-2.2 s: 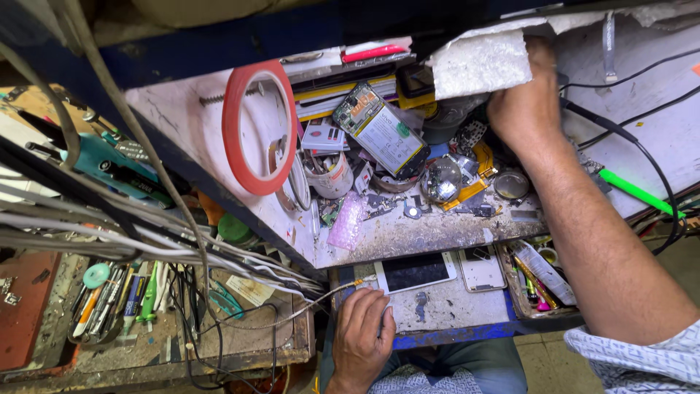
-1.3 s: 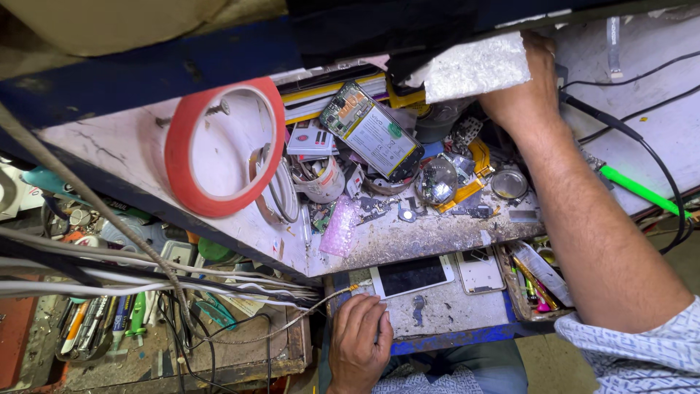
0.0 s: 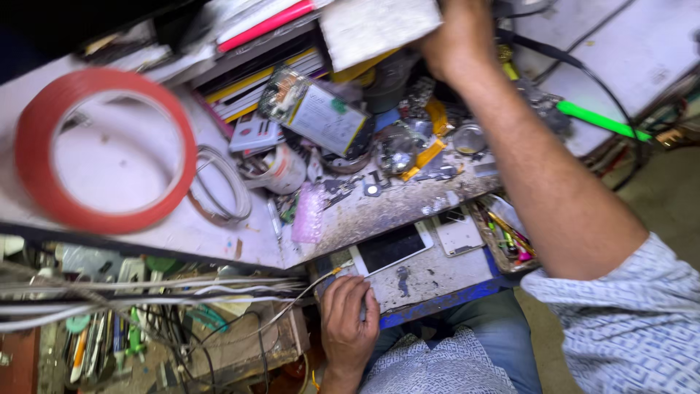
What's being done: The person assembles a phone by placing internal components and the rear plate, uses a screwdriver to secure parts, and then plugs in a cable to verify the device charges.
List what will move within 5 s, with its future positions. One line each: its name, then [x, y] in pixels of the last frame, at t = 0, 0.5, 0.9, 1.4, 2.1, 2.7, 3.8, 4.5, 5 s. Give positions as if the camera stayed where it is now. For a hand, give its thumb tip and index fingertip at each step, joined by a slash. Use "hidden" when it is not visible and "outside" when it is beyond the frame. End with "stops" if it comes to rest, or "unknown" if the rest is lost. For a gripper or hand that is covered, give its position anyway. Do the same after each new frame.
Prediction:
black smartphone in dark case: [383, 27] [422, 4] [413, 7] outside outside outside [405, 6] [444, 17] [413, 93]
right hand: [410, 33]/outside [408, 29]/outside [406, 37]/outside [411, 32]/outside [407, 32]/outside [405, 32]/outside [403, 27]/outside outside [462, 36]/[398, 36]

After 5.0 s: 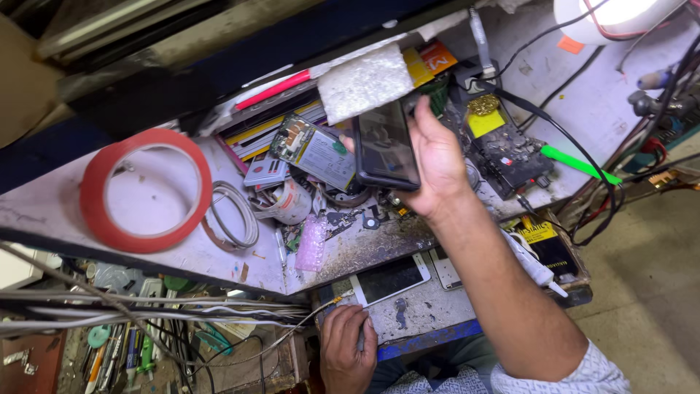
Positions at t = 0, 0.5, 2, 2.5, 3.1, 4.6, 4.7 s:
black smartphone in dark case: [386, 142] [379, 140] [399, 116] [401, 115] [406, 113] [393, 131] [394, 131]
left hand: [367, 322]/[363, 313] [369, 321]/[365, 314] [368, 321]/[364, 314] [369, 322]/[365, 312] [368, 321]/[365, 312] [371, 321]/[356, 299] [371, 322]/[356, 300]
right hand: [428, 94]/[375, 96] [383, 129]/[371, 115] [404, 155]/[397, 100] [396, 161]/[399, 99] [402, 163]/[406, 100] [427, 111]/[373, 116] [427, 112]/[374, 116]

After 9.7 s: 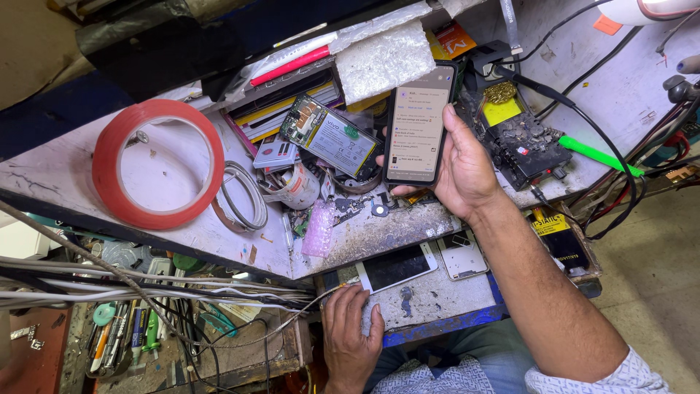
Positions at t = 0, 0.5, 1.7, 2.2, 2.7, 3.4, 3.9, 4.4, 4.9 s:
black smartphone in dark case: [420, 124] [422, 124] [416, 126] [415, 128] [415, 137] [425, 146] [418, 147] stops
white smartphone: [396, 267] [396, 267] [396, 267] [396, 267] [396, 267] [398, 285] stops
left hand: [375, 309]/[363, 292] [375, 310]/[364, 293] [375, 309]/[364, 294] [376, 309]/[365, 294] [392, 301]/[374, 267] [394, 314]/[375, 274] stops
right hand: [455, 104]/[400, 105] [445, 116]/[403, 109] [454, 111]/[396, 117] [422, 135]/[405, 120] [426, 140]/[404, 127] [437, 138]/[407, 136] [426, 142]/[403, 138] [409, 151]/[401, 139] [411, 156]/[403, 139]

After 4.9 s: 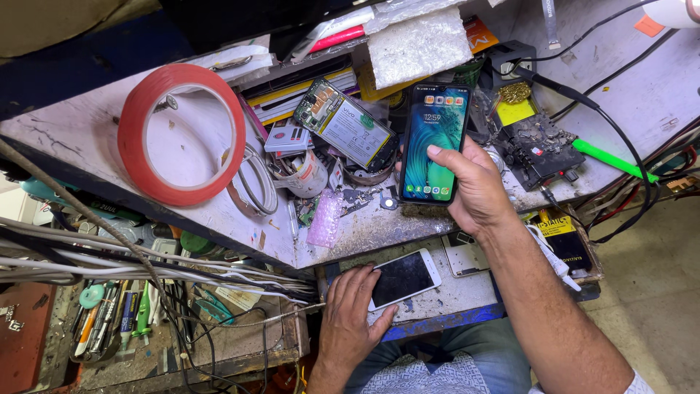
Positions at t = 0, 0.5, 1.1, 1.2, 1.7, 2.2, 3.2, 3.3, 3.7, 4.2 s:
black smartphone in dark case: [434, 143] [437, 143] [445, 154] [445, 153] [436, 150] [441, 107] hidden hidden hidden [414, 88]
right hand: [430, 150]/[421, 132] [437, 144]/[424, 131] [482, 107]/[437, 127] [486, 108]/[434, 125] [480, 115]/[427, 120] [498, 85]/[445, 78] [485, 268]/[477, 258] [475, 298]/[467, 290] [458, 300]/[450, 294] [453, 302]/[447, 295]

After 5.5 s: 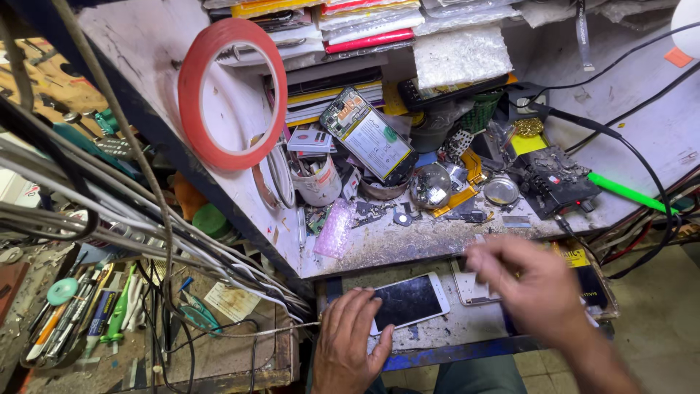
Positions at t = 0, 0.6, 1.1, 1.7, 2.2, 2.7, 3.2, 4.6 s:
white smartphone: [407, 302] [402, 302] [412, 297] [416, 295] [415, 318] [406, 322] [405, 325] [409, 328]
grey-white charging cable: [254, 334] [254, 334] [262, 342] [266, 339] [261, 351] [267, 357] [267, 354] [268, 350]
left hand: [387, 328]/[374, 301] [398, 332]/[384, 299] [406, 326]/[395, 299] [406, 321]/[403, 297] [425, 350]/[395, 278] [437, 353]/[403, 293] [437, 354]/[398, 294] [441, 356]/[394, 294]
right hand: [473, 260]/[469, 251] [466, 187]/[469, 175] [475, 342]/[474, 331] [443, 333]/[438, 321] [427, 348]/[420, 342] [440, 338]/[430, 333] [439, 338]/[429, 338] [444, 340]/[433, 338]

